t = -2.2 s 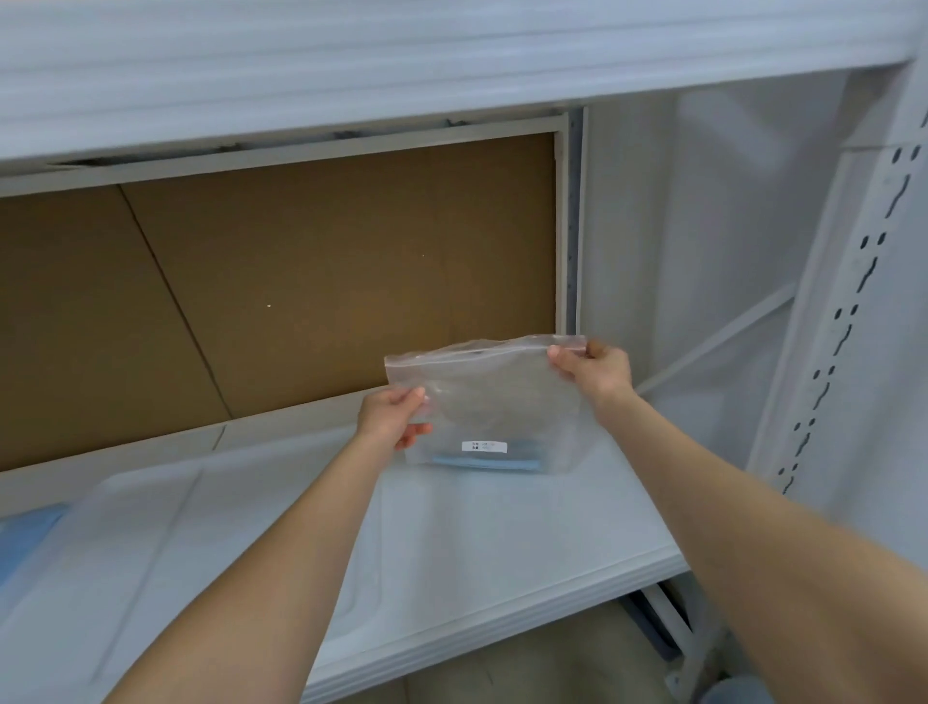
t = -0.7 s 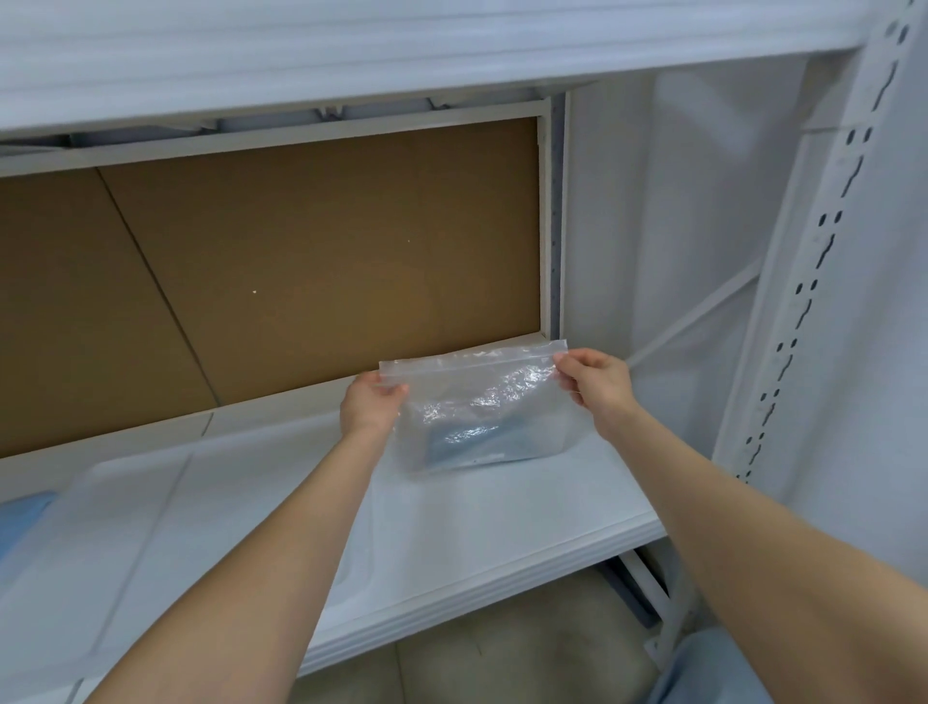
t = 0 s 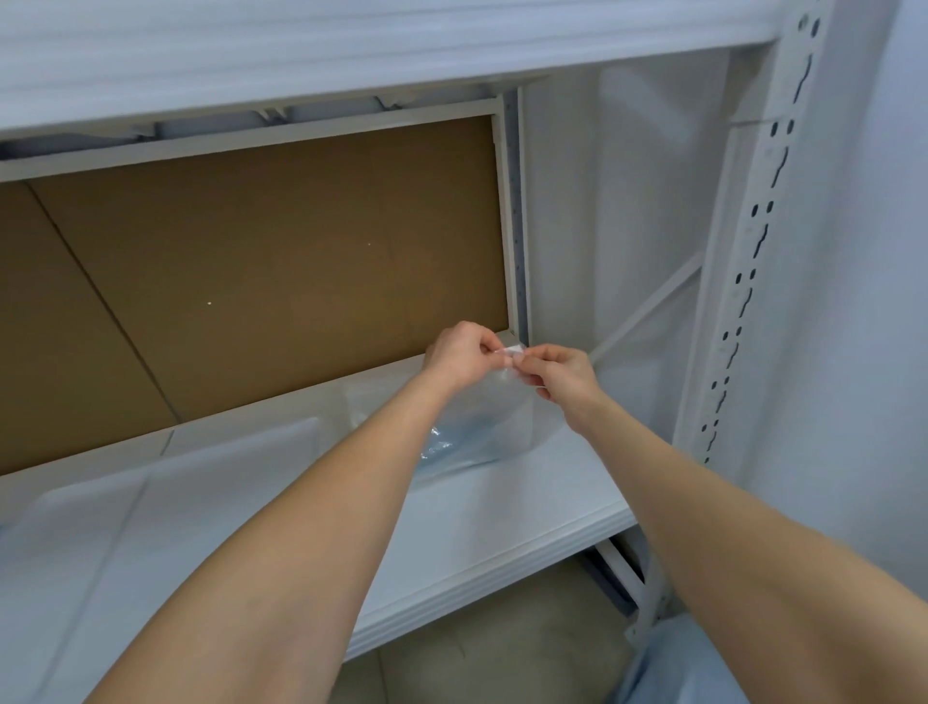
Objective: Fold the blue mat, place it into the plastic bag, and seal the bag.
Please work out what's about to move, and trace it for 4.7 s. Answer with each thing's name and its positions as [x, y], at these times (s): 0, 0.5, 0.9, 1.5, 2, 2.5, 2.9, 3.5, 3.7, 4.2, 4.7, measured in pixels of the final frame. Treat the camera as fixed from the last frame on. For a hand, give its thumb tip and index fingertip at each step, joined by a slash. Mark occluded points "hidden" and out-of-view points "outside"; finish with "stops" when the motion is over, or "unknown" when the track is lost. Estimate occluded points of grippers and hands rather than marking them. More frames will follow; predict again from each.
clear zip bag containing a folded blue mat: [467, 424] [464, 427] [451, 425] [446, 433] [446, 432] [444, 434] [441, 434] [437, 431] [440, 440] stops
left hand: [512, 356]/[504, 360] [516, 361]/[507, 367] [473, 366]/[474, 374] [465, 374]/[468, 378] [458, 368]/[458, 375] [431, 375]/[430, 379] [415, 376]/[414, 381] [379, 384]/[377, 386] [395, 383]/[392, 383] [381, 391]/[383, 393] [386, 394]/[390, 399]
right hand: [512, 356]/[515, 362] [513, 358]/[511, 368] [512, 360]/[511, 363] [487, 364]/[484, 364] [466, 369]/[463, 368] [482, 367]/[474, 371] [489, 366]/[477, 371] [478, 366]/[470, 358] [413, 383]/[411, 364] [427, 378]/[424, 382] [402, 387]/[407, 386]

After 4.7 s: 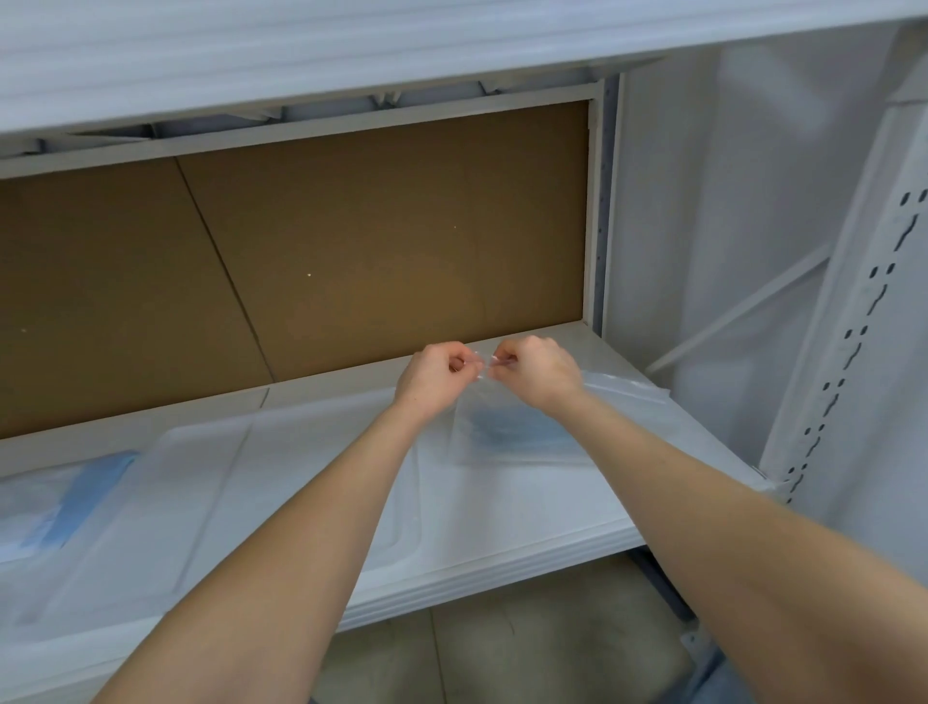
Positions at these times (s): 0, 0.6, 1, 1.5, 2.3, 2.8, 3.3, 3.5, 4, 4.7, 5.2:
clear zip bag containing a folded blue mat: [529, 418] [533, 418] [529, 410] [523, 408] [518, 404] [520, 397] [526, 415] [526, 409] [535, 355] [679, 431] outside
left hand: [478, 366]/[482, 371] [468, 360]/[469, 366] [451, 355]/[453, 361] [427, 358]/[432, 361] [416, 362]/[421, 364] [419, 360]/[410, 320] [524, 467]/[524, 411] [525, 438]/[525, 418] [512, 348]/[525, 363] [662, 398]/[623, 367] [918, 628]/[896, 594]
right hand: [493, 361]/[496, 361] [519, 362]/[517, 366] [542, 358]/[537, 363] [574, 360]/[563, 367] [589, 352]/[591, 357] [609, 360]/[610, 346] [561, 405]/[570, 384] [568, 384]/[583, 383] [565, 350]/[581, 362] [691, 384]/[691, 384] outside

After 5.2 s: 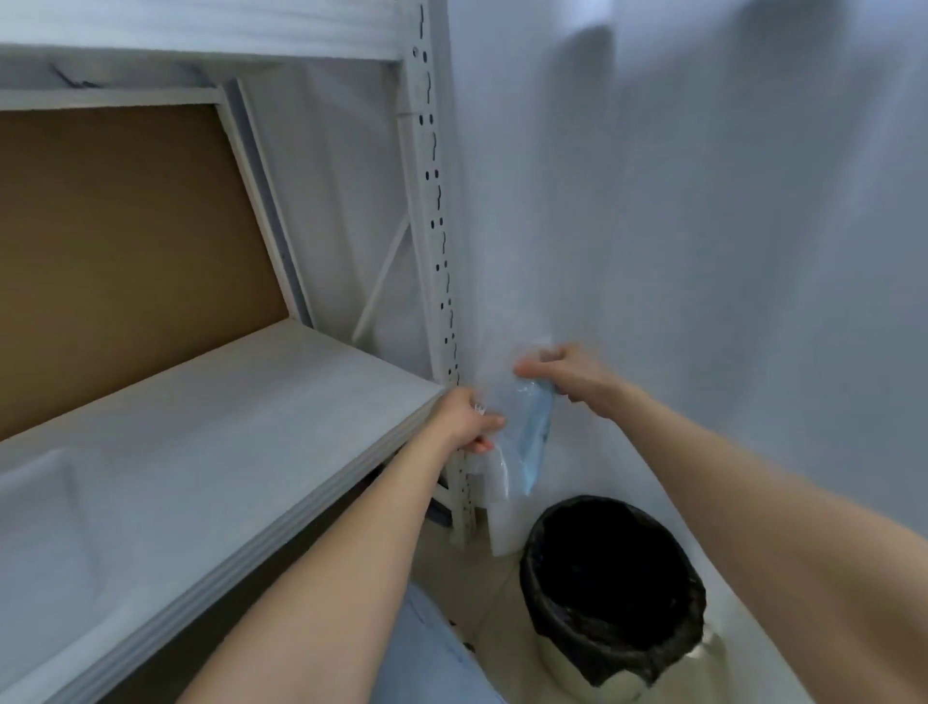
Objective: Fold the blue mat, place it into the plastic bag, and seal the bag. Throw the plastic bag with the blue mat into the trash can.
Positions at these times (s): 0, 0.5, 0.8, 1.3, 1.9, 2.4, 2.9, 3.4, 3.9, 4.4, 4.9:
clear zip bag containing a folded blue mat: [516, 428] [618, 527] [580, 564] [563, 579] [553, 587] hidden hidden hidden hidden hidden hidden
translucent white plastic tray: [36, 559] [36, 559] [36, 559] [36, 559] [36, 559] [36, 559] [36, 559] outside [83, 499] [106, 489] [106, 489]
left hand: [505, 421]/[497, 411] [566, 518]/[579, 511] [540, 541]/[548, 551] [537, 557]/[528, 557] [447, 451]/[447, 436] [197, 444]/[201, 424] outside outside outside outside outside
right hand: [513, 369]/[524, 377] [604, 499]/[612, 510] [577, 557]/[582, 567] [567, 582]/[579, 587] [502, 446]/[501, 441] [253, 410]/[264, 368] [55, 537]/[70, 493] [169, 482]/[159, 472] [238, 431]/[234, 406] [39, 514]/[18, 481] outside

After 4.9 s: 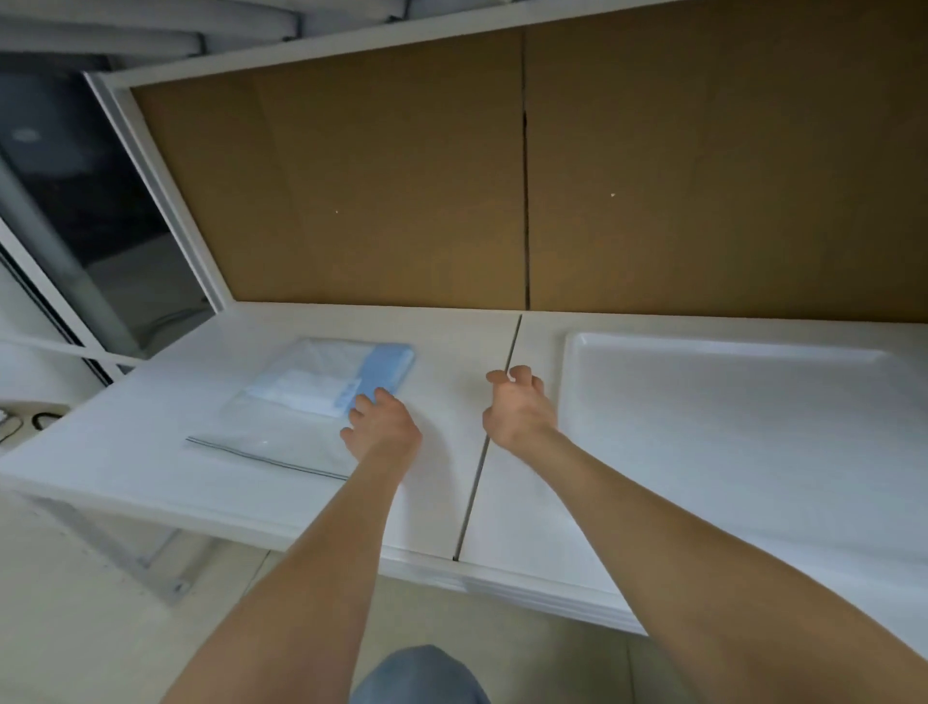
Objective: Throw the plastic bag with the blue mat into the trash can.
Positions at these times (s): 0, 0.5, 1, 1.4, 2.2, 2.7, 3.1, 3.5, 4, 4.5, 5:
clear zip bag with colored seal and white label: [302, 406] [366, 412] [530, 411] [705, 436] [853, 495] [887, 496] [897, 492] [886, 484] [925, 499] [921, 500] outside
folded white and blue pad: [331, 376] [379, 385] [518, 369] [682, 386] [775, 443] [795, 449] [806, 452] [793, 449] [801, 451] stops
left hand: [394, 424]/[376, 398] [444, 399]/[446, 405] [586, 388]/[595, 385] [670, 404]/[682, 385] [806, 509]/[784, 463] outside/[924, 503] outside outside outside outside outside
right hand: [503, 409]/[495, 371] [519, 386]/[520, 364] [575, 360]/[562, 364] [755, 380]/[736, 350] outside outside outside outside outside outside outside

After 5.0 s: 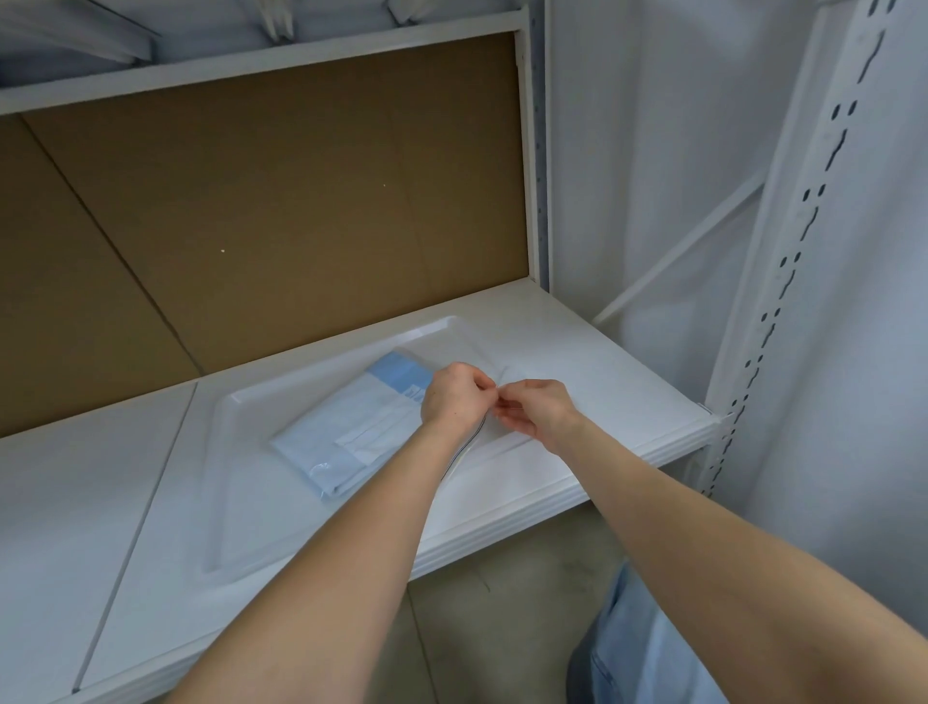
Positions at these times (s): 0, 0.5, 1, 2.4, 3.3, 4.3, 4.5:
clear zip bag with colored seal and white label: [384, 430] [386, 427] [391, 433] [406, 427] [412, 413] [436, 416] [433, 410]
folded white and blue pad: [358, 422] [360, 420] [361, 422] [374, 415] [381, 416] [410, 419] [417, 411]
left hand: [489, 392]/[499, 395] [470, 387]/[480, 399] [500, 401]/[482, 418] [462, 440]/[458, 449] [454, 448]/[449, 456] [457, 388]/[457, 401] [389, 393]/[378, 382]
right hand: [498, 395]/[497, 396] [509, 390]/[505, 394] [516, 393]/[509, 394] [486, 410]/[486, 399] [476, 438]/[477, 428] [520, 400]/[535, 373] [481, 418]/[480, 421]

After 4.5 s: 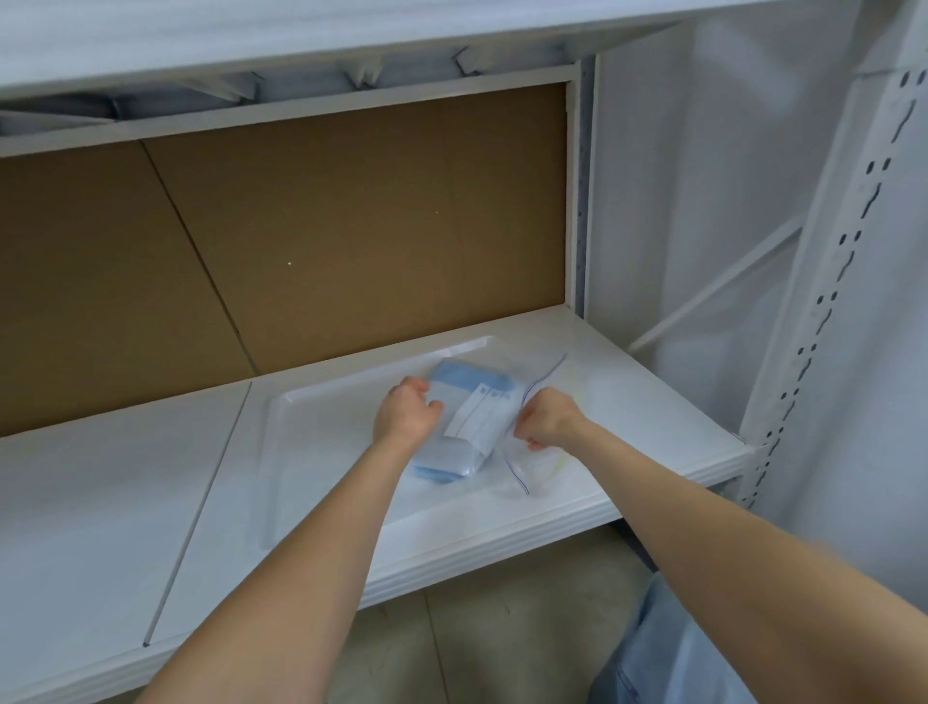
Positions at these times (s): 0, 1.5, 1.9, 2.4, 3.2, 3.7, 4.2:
clear zip bag with colored seal and white label: [476, 418] [438, 399] [352, 349] [441, 303] [580, 325] [780, 479] outside
folded white and blue pad: [461, 418] [462, 397] [519, 373] [450, 418] stops
left hand: [436, 400]/[425, 389] [340, 396]/[349, 409] [276, 368]/[278, 356] [381, 306]/[377, 297] [551, 334]/[555, 329] [762, 447]/[753, 436] outside
right hand: [521, 429]/[520, 432] [497, 369]/[489, 369] [564, 362]/[563, 357] [512, 378]/[538, 368] [589, 323]/[576, 331] [840, 495]/[820, 460] outside

